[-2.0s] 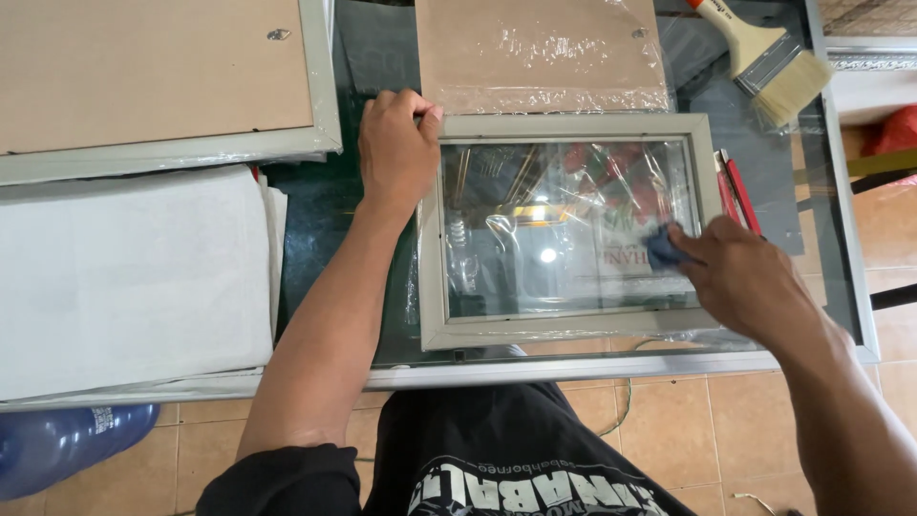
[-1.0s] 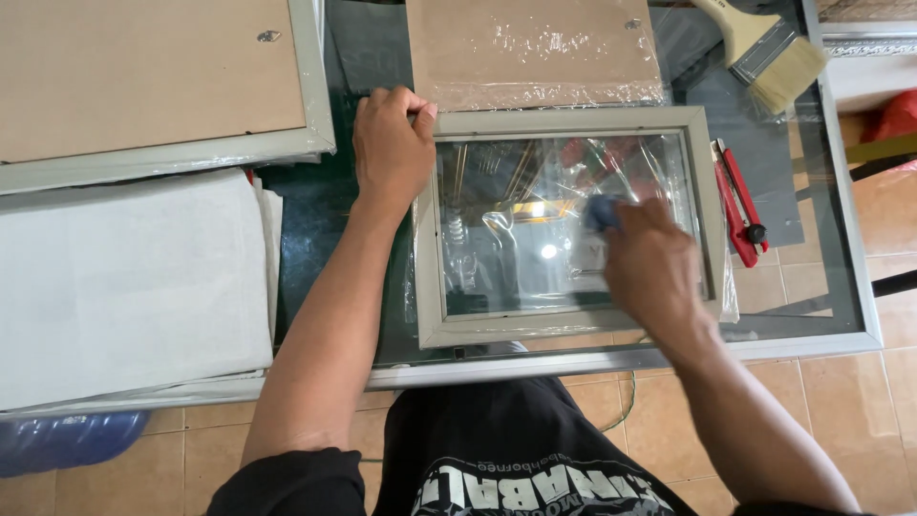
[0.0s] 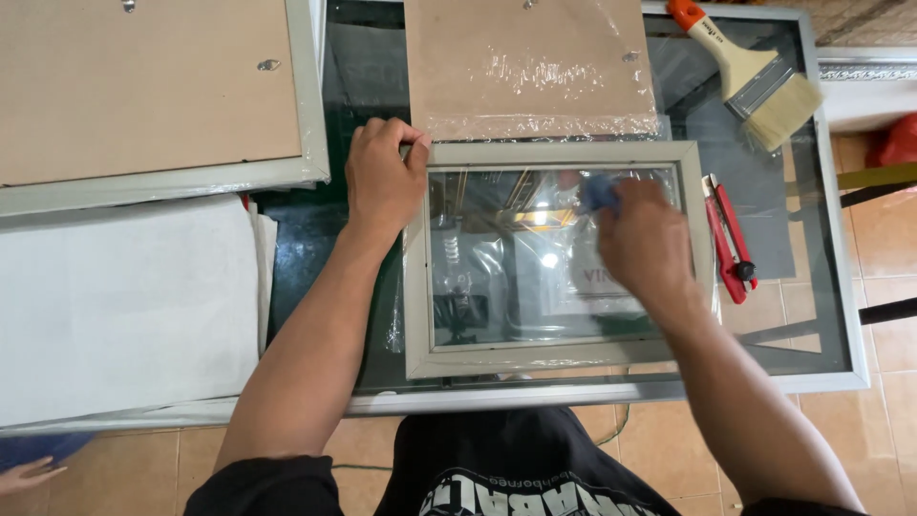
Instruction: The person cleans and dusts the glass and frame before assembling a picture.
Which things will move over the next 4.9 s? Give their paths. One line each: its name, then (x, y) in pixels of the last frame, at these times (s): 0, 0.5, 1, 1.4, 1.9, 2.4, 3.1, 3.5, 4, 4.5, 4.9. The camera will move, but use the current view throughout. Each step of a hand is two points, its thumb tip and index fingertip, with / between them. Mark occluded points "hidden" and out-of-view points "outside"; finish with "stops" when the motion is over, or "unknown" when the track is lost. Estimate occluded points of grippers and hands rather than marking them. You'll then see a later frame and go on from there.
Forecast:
blue cloth rag: (599, 193) (600, 218) (449, 195) (451, 305) (558, 197) (519, 194) (463, 175) (438, 186) (585, 174) (637, 238) (682, 293)
small grey picture frame with glass: (556, 258) (556, 257) (559, 254) (557, 251) (558, 259) (558, 259) (542, 259) (539, 264) (538, 258) (534, 254) (542, 253)
left hand: (426, 141)/(416, 145) (425, 141)/(415, 145) (425, 137)/(415, 139) (421, 137)/(413, 138) (523, 218)/(531, 212) (527, 220)/(509, 216) (455, 196)/(443, 181) (442, 197)/(422, 192) (572, 199)/(563, 186) (646, 184)/(644, 176) (665, 291)/(663, 288)
right hand: (607, 210)/(619, 195) (611, 234)/(616, 216) (471, 214)/(469, 205) (477, 310)/(456, 294) (573, 211)/(556, 182) (562, 224)/(563, 200) (664, 168)/(681, 148) (671, 180)/(684, 154) (681, 172)/(688, 145) (684, 172)/(682, 142) (676, 179)/(682, 143)

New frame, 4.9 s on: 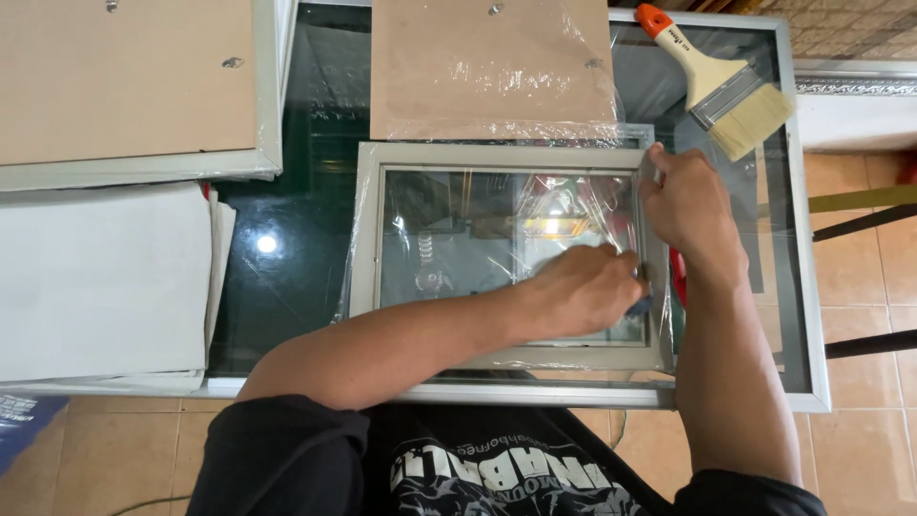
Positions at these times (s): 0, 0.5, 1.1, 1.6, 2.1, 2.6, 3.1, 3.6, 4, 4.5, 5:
blue cloth rag: (639, 297) (611, 200) (598, 330) (563, 219) (538, 210) (527, 302) (492, 302) (435, 219) (617, 176) (407, 184) (467, 219)
left hand: (622, 293)/(622, 290) (601, 225)/(590, 204) (581, 309)/(571, 309) (539, 222)/(542, 224) (513, 217)/(525, 213) (500, 271)/(516, 282) (470, 298)/(485, 295) (443, 231)/(433, 174) (384, 160)/(371, 131) (391, 150)/(374, 132) (387, 149)/(372, 134)
right hand: (644, 183)/(653, 147) (648, 184)/(657, 146) (646, 184)/(656, 147) (645, 186)/(651, 151) (648, 183)/(653, 150) (650, 182)/(654, 149) (650, 183)/(653, 149) (456, 247)/(431, 205) (629, 189)/(638, 171) (415, 206)/(427, 188) (468, 240)/(485, 227)

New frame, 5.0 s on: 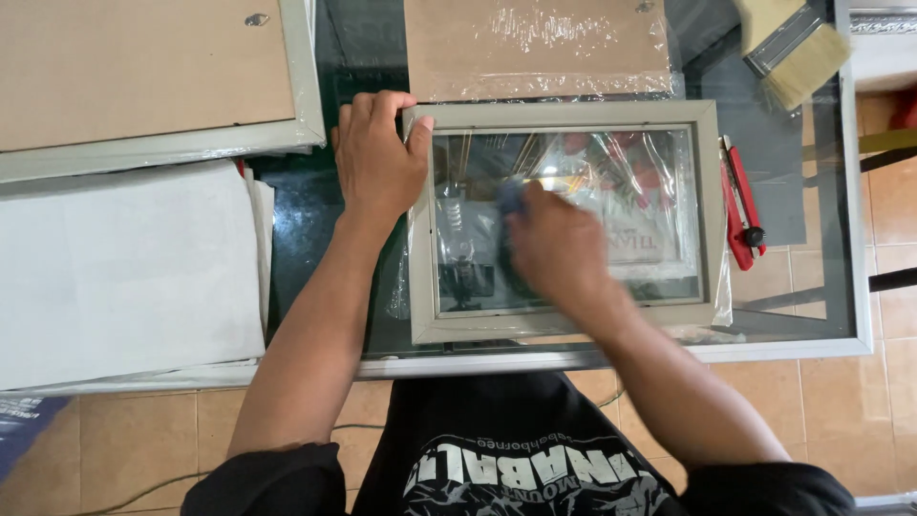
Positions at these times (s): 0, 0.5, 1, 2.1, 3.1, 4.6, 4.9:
blue cloth rag: (512, 198) (683, 244) (553, 265) (555, 286) (622, 250) (487, 185) (604, 163)
right hand: (513, 220)/(530, 206) (680, 250)/(701, 242) (557, 282)/(570, 271) (573, 304)/(563, 275) (638, 261)/(626, 240) (489, 205)/(504, 197) (606, 178)/(624, 168)

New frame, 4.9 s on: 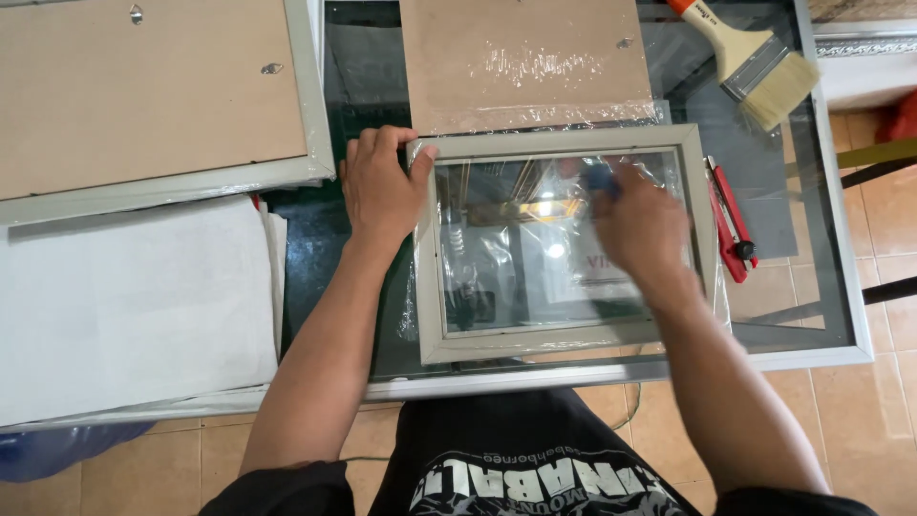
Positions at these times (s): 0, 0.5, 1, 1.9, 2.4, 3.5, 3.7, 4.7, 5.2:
blue cloth rag: (598, 179) (446, 173) (461, 320) (647, 167) (675, 288) (466, 240) (490, 225) (638, 166) (584, 166)
right hand: (601, 193)/(617, 182) (463, 185)/(464, 169) (482, 342)/(467, 318) (662, 175)/(659, 157) (696, 298)/(677, 268) (476, 261)/(487, 242) (505, 244)/(516, 231) (639, 180)/(652, 176) (586, 181)/(606, 164)

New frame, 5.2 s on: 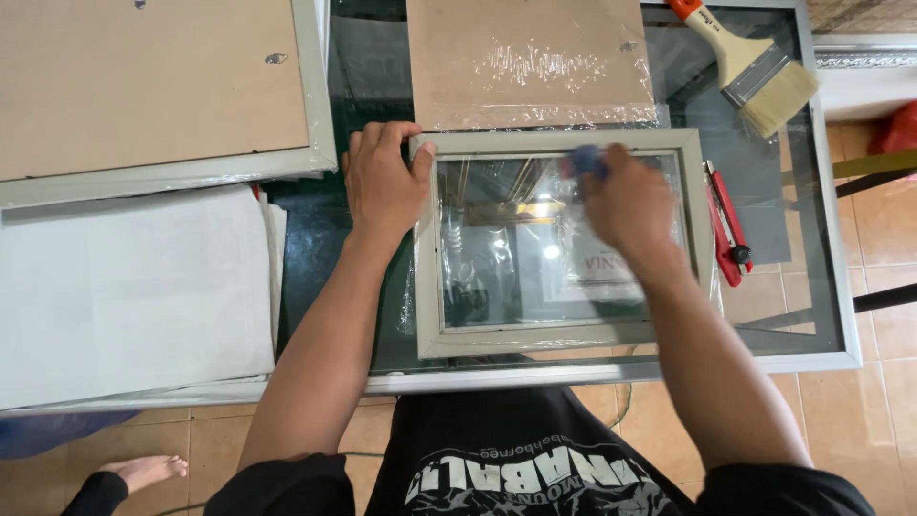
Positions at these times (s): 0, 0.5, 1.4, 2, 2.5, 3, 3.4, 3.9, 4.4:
blue cloth rag: (586, 163) (457, 209) (661, 214) (624, 233) (519, 283) (672, 243) (564, 182) (647, 186) (686, 136)
left hand: (430, 148)/(416, 131) (432, 146)/(417, 129) (431, 145)/(415, 129) (431, 145)/(415, 129) (430, 147)/(414, 131) (428, 144)/(414, 126) (429, 163)/(413, 125) (434, 165)/(413, 125) (431, 180)/(423, 144)
right hand: (588, 179)/(608, 163) (466, 227)/(479, 211) (659, 221)/(676, 216) (621, 246)/(640, 238) (521, 296)/(531, 285) (667, 251)/(681, 241) (562, 187)/(577, 177) (652, 193)/(651, 183) (691, 153)/(682, 146)

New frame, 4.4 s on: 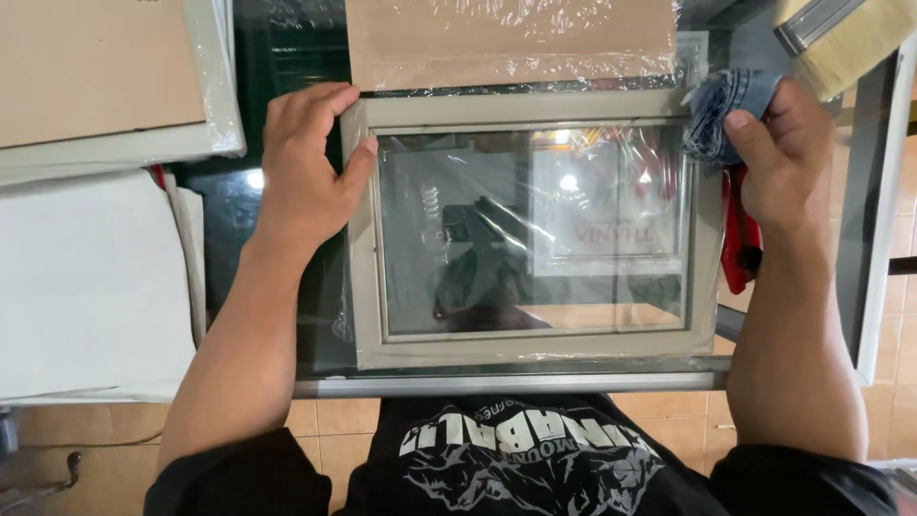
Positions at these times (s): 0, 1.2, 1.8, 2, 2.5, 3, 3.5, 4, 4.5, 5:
blue cloth rag: (725, 115) (889, 223) stops
paintbrush with orange-tipped handle: (834, 32) (834, 32) (834, 32) (834, 32) (823, 5) (631, 118) (694, 181) (399, 323) (900, 293) (703, 403)
left hand: (368, 142)/(353, 92) (357, 117)/(330, 80) (233, 240)/(195, 183) (183, 277)/(156, 256) (365, 269)/(341, 211) (371, 270)/(351, 212) (371, 265)/(353, 207) stops
right hand: (737, 118)/(727, 104) (914, 140)/outside (743, 136)/(758, 120) (791, 110)/(856, 49) (799, 9)/outside outside/(586, 37) (655, 138)/(652, 141) (394, 303)/(412, 290) (805, 223)/(796, 219) (647, 396)/(608, 352)

